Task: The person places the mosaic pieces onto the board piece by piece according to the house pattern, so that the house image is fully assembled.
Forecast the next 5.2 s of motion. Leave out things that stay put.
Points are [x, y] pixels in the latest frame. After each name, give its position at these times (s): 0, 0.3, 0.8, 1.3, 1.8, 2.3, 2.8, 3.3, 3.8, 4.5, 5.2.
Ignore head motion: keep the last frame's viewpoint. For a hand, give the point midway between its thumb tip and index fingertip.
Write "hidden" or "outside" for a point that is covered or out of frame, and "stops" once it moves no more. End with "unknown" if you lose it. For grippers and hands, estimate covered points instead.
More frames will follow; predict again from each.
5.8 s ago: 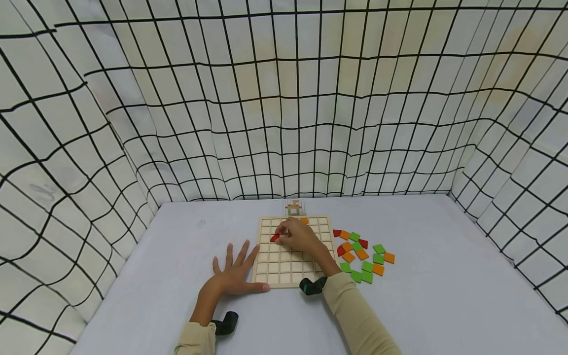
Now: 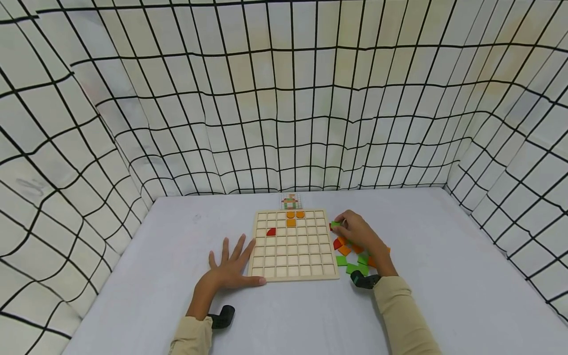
green square mosaic tile: [335, 224] [325, 225] [306, 226] [291, 229] [283, 231] stops
right hand: [323, 225] [313, 225] [293, 227] [278, 229] [270, 231] [269, 230] [270, 230] [270, 231] [271, 230] [286, 227] [315, 224]

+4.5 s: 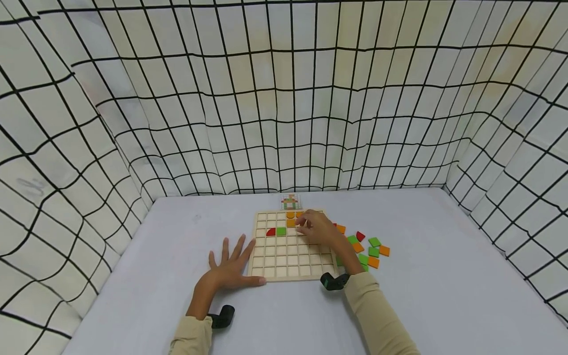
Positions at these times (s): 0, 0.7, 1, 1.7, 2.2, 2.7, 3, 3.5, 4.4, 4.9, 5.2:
green square mosaic tile: [352, 240] [352, 240] [352, 240] [351, 240] [352, 238] [352, 234] [352, 233] [352, 233] [342, 226] [325, 225] [314, 227]
right hand: [285, 227] [315, 224] [328, 226] [340, 237] [339, 237] [338, 235] [339, 233] [340, 233] [329, 226] [312, 226] [302, 227]

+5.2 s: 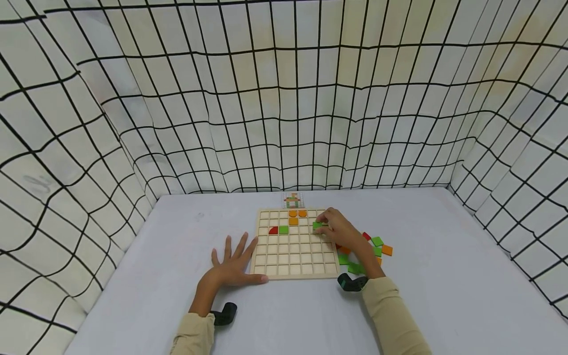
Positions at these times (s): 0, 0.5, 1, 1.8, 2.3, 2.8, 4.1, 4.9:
green square mosaic tile: [317, 226] [307, 228] [300, 229] [293, 229] stops
right hand: [305, 226] [294, 228] [288, 230] [281, 230] [282, 229] [282, 229] [283, 229] [305, 222]

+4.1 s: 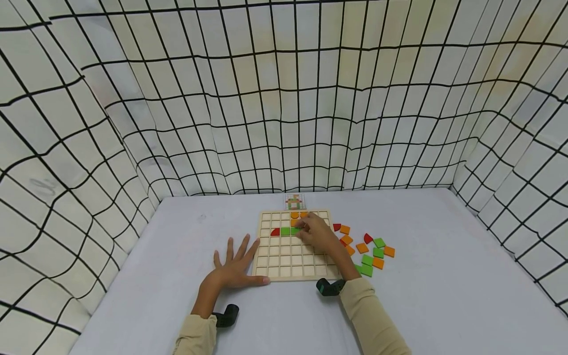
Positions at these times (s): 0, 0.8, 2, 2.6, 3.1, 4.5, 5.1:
right hand: [285, 230] [307, 223] [326, 227] [326, 230] [329, 225] [328, 226] [319, 224]

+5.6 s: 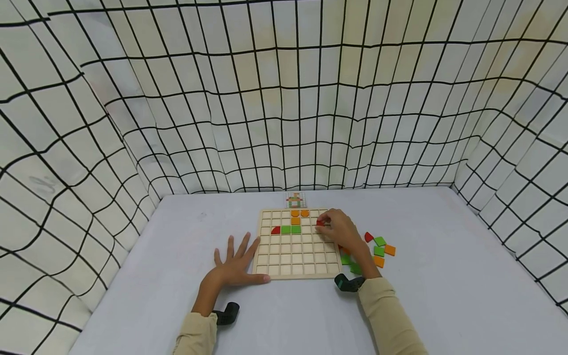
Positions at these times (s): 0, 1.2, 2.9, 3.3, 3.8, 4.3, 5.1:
red quarter-circle mosaic tile: [320, 223] [306, 227] stops
right hand: [305, 225] [291, 229] [293, 229] [294, 227] [299, 225] [308, 225] [338, 218]

